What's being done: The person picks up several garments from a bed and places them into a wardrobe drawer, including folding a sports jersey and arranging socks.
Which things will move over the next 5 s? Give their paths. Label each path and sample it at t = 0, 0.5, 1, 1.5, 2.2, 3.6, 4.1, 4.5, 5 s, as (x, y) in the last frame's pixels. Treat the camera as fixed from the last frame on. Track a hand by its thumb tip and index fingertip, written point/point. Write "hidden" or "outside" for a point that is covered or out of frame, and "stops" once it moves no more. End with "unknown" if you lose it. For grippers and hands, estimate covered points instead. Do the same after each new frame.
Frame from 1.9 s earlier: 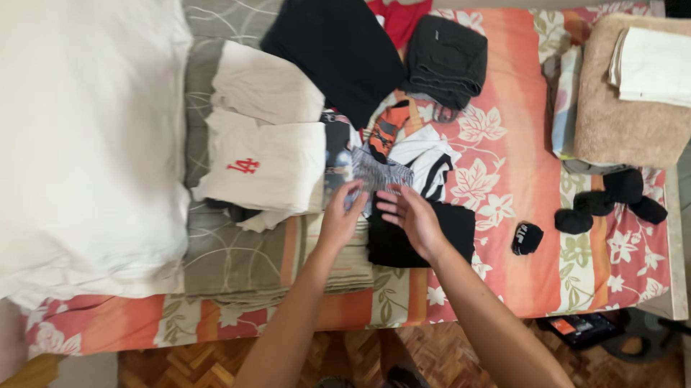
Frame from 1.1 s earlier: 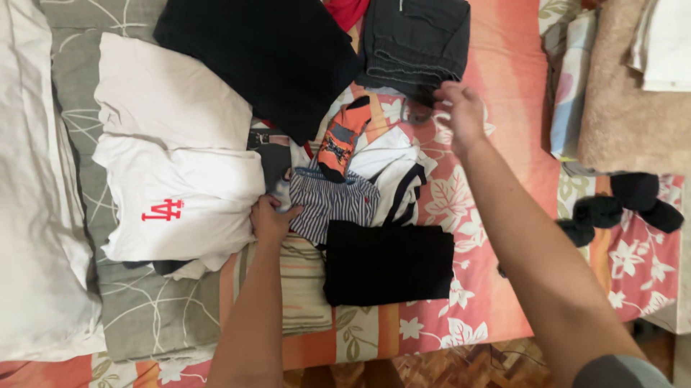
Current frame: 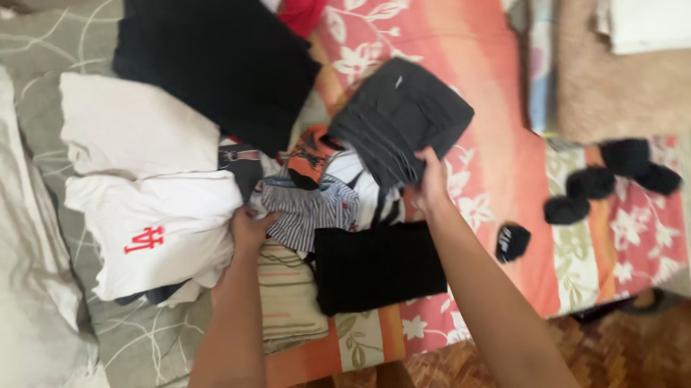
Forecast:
dark gray folded shorts: (402, 121) (495, 262) (497, 274) (527, 324) outside hidden hidden outside outside
left hand: (278, 217)/(253, 215) (293, 235)/(274, 230) (429, 300)/(425, 282) (436, 353)/(435, 332) outside outside outside outside outside
right hand: (419, 149)/(413, 138) (496, 297)/(483, 283) (531, 271)/(580, 270) (524, 332)/(534, 302) outside outside outside outside outside

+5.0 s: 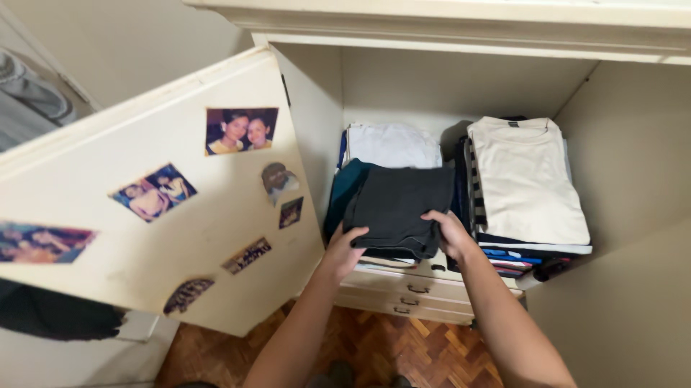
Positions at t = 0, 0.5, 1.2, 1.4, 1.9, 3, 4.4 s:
dark gray folded shorts: (402, 208) (371, 190) (369, 197) stops
left hand: (363, 223)/(366, 207) (353, 221)/(333, 210) (382, 257)/(375, 253) (417, 271)/(421, 268) outside outside outside
right hand: (425, 216)/(418, 206) (400, 212)/(420, 195) (424, 244)/(429, 230) (459, 281)/(463, 268) outside outside outside

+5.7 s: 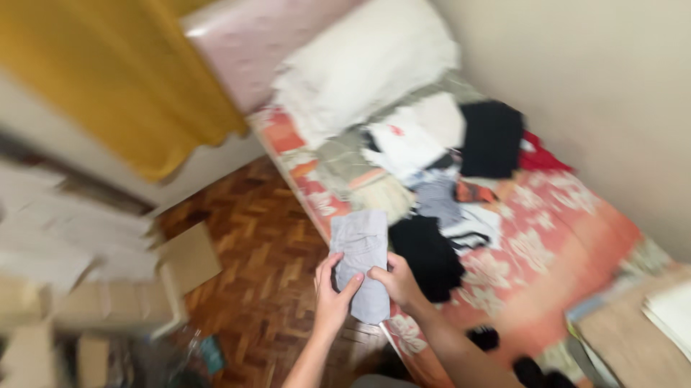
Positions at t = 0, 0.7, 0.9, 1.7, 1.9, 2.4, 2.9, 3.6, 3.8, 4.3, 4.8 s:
light gray folded shorts: (361, 262) outside outside outside outside outside outside outside outside outside outside
left hand: (360, 277)/(342, 256) outside outside outside outside outside outside outside outside outside outside
right hand: (372, 272)/(363, 261) outside outside outside outside outside outside outside outside outside outside

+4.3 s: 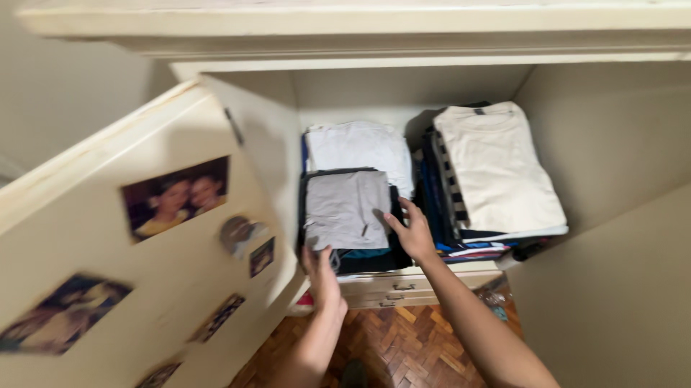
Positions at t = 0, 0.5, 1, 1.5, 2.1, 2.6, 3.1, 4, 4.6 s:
left hand: (332, 247)/(309, 247) (412, 257)/(418, 251) (539, 352)/(545, 355) outside outside outside outside outside outside
right hand: (385, 217)/(402, 198) (475, 258)/(463, 249) outside/(600, 386) outside outside outside outside outside outside

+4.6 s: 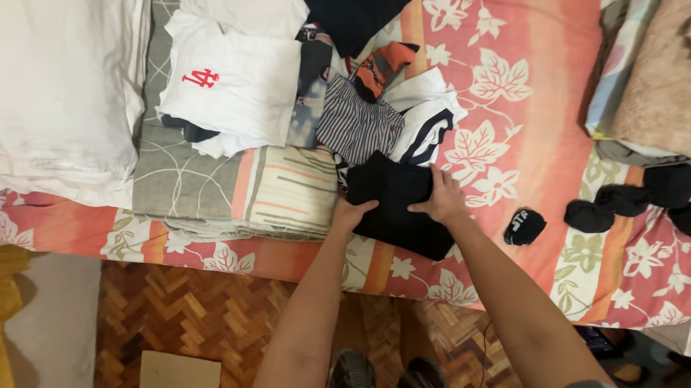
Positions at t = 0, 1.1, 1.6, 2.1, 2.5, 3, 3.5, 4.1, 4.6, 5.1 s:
small folded black garment: (399, 205) (189, 185) stops
rolled black socks with white lettering: (524, 226) (531, 222) (542, 225) (589, 165) (582, 148) stops
white number 16 sports jersey: (424, 121) (424, 121) (407, 144) (407, 144) (403, 165) (412, 254) (423, 249) (504, 253) outside outside
left hand: (375, 203)/(353, 190) (144, 190)/(113, 176) (342, 172)/(333, 167) (341, 179)/(333, 181) (370, 238)/(373, 233) (386, 316)/(383, 318) (430, 243)/(426, 210) (557, 272)/(542, 249) unknown
right hand: (409, 211)/(432, 163) (499, 200)/(507, 199) (533, 223)/(561, 209) (493, 224)/(508, 213) (402, 227)/(403, 220) (435, 297)/(431, 289) (431, 246)/(436, 232) (561, 287)/(544, 269) outside unknown

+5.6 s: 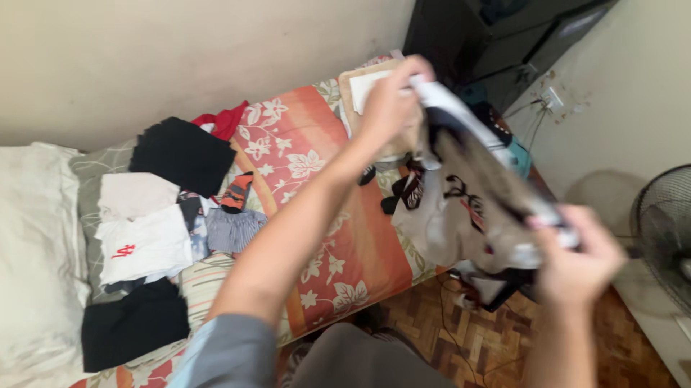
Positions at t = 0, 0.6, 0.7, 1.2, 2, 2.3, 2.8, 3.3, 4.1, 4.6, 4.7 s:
white number 16 sports jersey: (480, 194) (338, 214) (333, 217) (334, 221) (334, 221) (337, 223) (362, 236) (357, 234) (356, 245) (354, 238) (353, 237)
left hand: (414, 88)/(427, 76) (217, 246)/(202, 237) (235, 288)/(226, 284) (280, 317)/(277, 320) (319, 277)/(319, 284) (321, 289)/(319, 291) (351, 311)/(353, 314) (286, 287)/(285, 295) (323, 313)/(323, 318) (313, 233)/(308, 240) (312, 209)/(303, 207)
right hand: (537, 215)/(549, 211) (262, 278)/(259, 263) (251, 297)/(247, 282) (367, 307)/(368, 306) (422, 235)/(432, 232) (422, 237)/(427, 239) (465, 254)/(467, 252) (446, 248)/(451, 253) (443, 262)/(454, 271) (412, 182)/(417, 179) (404, 178)/(411, 173)

